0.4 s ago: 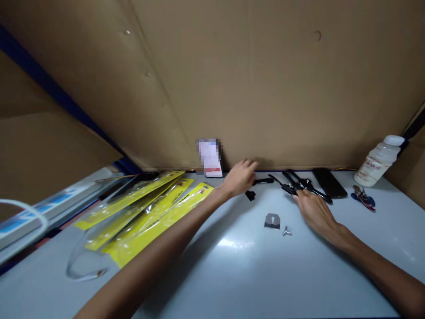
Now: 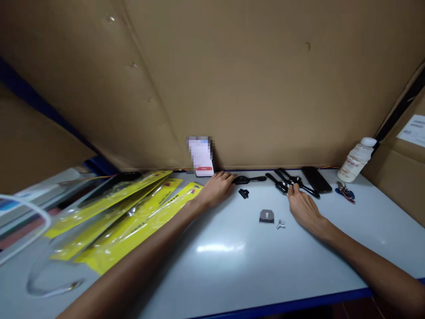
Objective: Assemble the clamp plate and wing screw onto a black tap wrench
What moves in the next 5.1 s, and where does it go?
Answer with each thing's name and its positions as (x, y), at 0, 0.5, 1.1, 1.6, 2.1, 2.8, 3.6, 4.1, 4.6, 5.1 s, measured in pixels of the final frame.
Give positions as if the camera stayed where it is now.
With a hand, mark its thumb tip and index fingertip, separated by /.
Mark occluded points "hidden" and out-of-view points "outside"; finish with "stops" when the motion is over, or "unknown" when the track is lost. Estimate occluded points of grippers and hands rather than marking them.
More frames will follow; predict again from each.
black tap wrench body: (242, 180) (232, 182) (238, 198) (239, 204) (244, 210) (243, 211) (239, 206) (242, 226) (242, 229) (238, 206)
gray slotted metal plate: (267, 216) (265, 214) (260, 206) (250, 215) (244, 211) (243, 211) (238, 205) (246, 225) (246, 226) (238, 204)
black clamp plate: (244, 193) (244, 193) (244, 193) (244, 193) (244, 193) (244, 193) (244, 193) (244, 193) (257, 197) (277, 195)
left hand: (233, 183)/(237, 178) (232, 183)/(228, 193) (239, 198)/(237, 212) (241, 207)/(236, 227) (245, 214)/(246, 232) (247, 212)/(243, 231) (242, 207)/(233, 225) (249, 225)/(238, 242) (250, 225)/(239, 240) (242, 205)/(236, 219)
right hand: (297, 195)/(290, 190) (268, 221)/(268, 214) (256, 206)/(266, 209) (250, 215)/(260, 222) (252, 215)/(258, 220) (255, 213)/(259, 216) (276, 202)/(276, 206) (252, 198)/(255, 194) (255, 202)/(256, 194) (271, 196)/(277, 199)

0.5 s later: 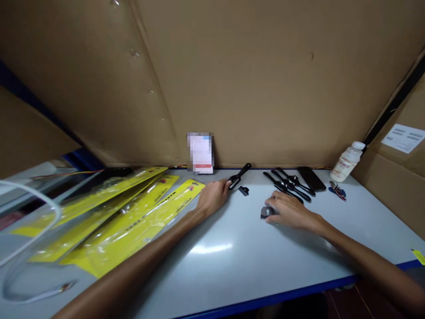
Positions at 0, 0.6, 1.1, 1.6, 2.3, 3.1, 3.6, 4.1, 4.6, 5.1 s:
black tap wrench body: (233, 181) (243, 196) (245, 201) (250, 207) (250, 208) (245, 203) (251, 221) (251, 224) (244, 203) (241, 201)
gray slotted metal plate: (267, 212) (264, 203) (255, 212) (249, 208) (249, 208) (243, 203) (253, 221) (253, 222) (244, 202) (241, 200)
black clamp plate: (244, 191) (244, 191) (244, 191) (244, 191) (244, 191) (244, 191) (244, 191) (257, 196) (278, 193) (274, 197)
left hand: (233, 182)/(229, 192) (244, 196)/(241, 210) (247, 205)/(241, 223) (250, 211)/(251, 228) (252, 209)/(248, 227) (247, 205)/(238, 222) (256, 220)/(244, 237) (257, 221)/(245, 236) (247, 203)/(240, 216) (246, 200)/(238, 216)
right hand: (269, 219)/(269, 212) (260, 204)/(269, 206) (255, 212)/(264, 219) (257, 211)/(262, 217) (260, 210)/(263, 213) (277, 200)/(277, 204) (253, 197)/(255, 193) (255, 200)/(257, 194) (272, 194)/(278, 197) (266, 197)/(260, 203)

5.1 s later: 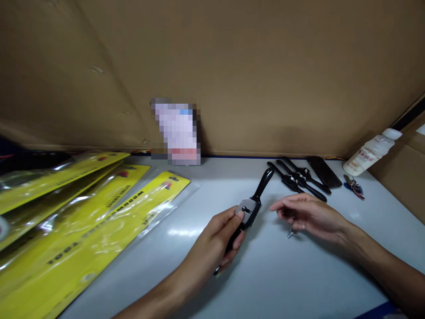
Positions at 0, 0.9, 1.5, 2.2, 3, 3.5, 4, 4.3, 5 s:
black tap wrench body: (248, 212) (261, 229) (265, 233) (261, 233) (263, 230) (265, 232) (264, 228) (263, 226) (258, 223)
gray slotted metal plate: (246, 209) (259, 226) (261, 230) hidden hidden hidden hidden hidden hidden
black clamp plate: (290, 202) (281, 220) (268, 221) (260, 230) (263, 226) (264, 229) (262, 226) (260, 224) (257, 221)
left hand: (253, 209)/(242, 229) (262, 226)/(250, 243) (262, 228)/(252, 246) (262, 224)/(251, 246) (265, 228)/(260, 251) (268, 229)/(265, 255) (264, 227)/(259, 251) (262, 225)/(258, 249) (264, 223)/(245, 243)
right hand: (281, 204)/(271, 209) (283, 215)/(276, 209) (279, 216)/(260, 210) (267, 220)/(268, 226) (266, 237)/(274, 244) (264, 225)/(275, 252) (268, 236)/(279, 246) (268, 230)/(274, 249) (289, 227)/(296, 232)

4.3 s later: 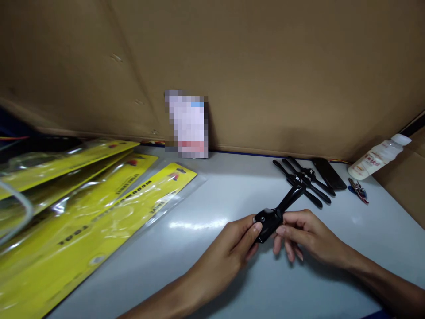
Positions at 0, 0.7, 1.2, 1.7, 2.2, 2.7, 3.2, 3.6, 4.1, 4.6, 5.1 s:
black tap wrench body: (268, 223) (263, 220) (265, 222) (267, 225) (267, 233) (265, 232) (266, 234) (268, 237) (269, 238) (269, 240) (269, 241)
black clamp plate: (267, 221) (262, 217) (264, 219) (266, 222) (267, 229) (263, 229) (265, 232) (267, 235) (269, 235) (268, 238) (268, 240)
silver wing screw: (297, 232) (297, 232) (290, 241) (288, 230) (262, 227) hidden hidden hidden (267, 231) stops
left hand: (268, 222)/(262, 245) (269, 220)/(249, 238) (273, 223)/(249, 241) (267, 223)/(254, 243) (269, 228)/(258, 246) (269, 229)/(256, 248) (268, 233)/(267, 240) (267, 231)/(277, 238) (272, 234)/(282, 240) (268, 240)/(276, 247) (268, 241)/(279, 248)
right hand: (274, 227)/(278, 246) (293, 226)/(299, 232) (290, 247)/(291, 246) (283, 235)/(289, 234) (268, 222)/(264, 227) (272, 227)/(263, 232) (268, 223)/(258, 227) (269, 223)/(263, 229) (274, 234)/(264, 227) (270, 228)/(276, 240) (277, 238)/(264, 237)

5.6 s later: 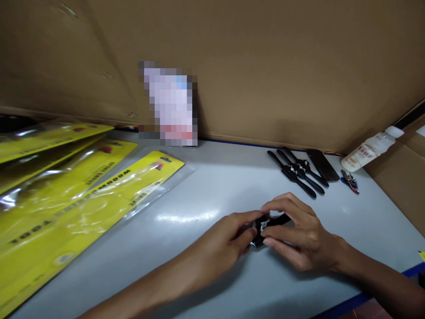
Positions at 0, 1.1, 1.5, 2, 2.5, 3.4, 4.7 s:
left hand: (261, 233)/(272, 238) (262, 231)/(273, 234) (261, 226)/(274, 229) (259, 231)/(276, 227) (256, 230)/(275, 225) (255, 231)/(276, 223) (264, 235)/(256, 253)
right hand: (267, 235)/(264, 235) (271, 228)/(263, 225) (269, 233)/(262, 234) (268, 233)/(262, 233) (269, 231)/(261, 231) (274, 224)/(263, 224) (268, 229)/(271, 231)

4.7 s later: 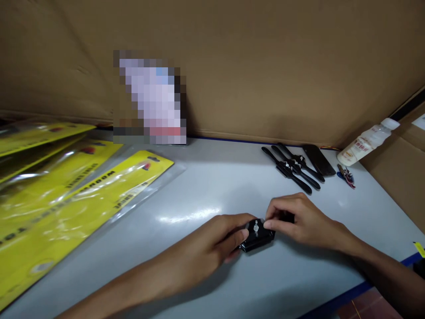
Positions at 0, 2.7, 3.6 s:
black tap wrench body: (257, 236) (239, 156) (239, 156)
black tap wrench with wing screw: (299, 160) (300, 161) (311, 152)
black clamp plate: (256, 233) (238, 155) (238, 155)
silver wing screw: (256, 228) (237, 152) (237, 152)
left hand: (256, 233)/(249, 252) (223, 180)/(222, 154) (224, 193)/(238, 178)
right hand: (262, 227)/(265, 228) (311, 166)/(311, 168) (314, 161)/(318, 168)

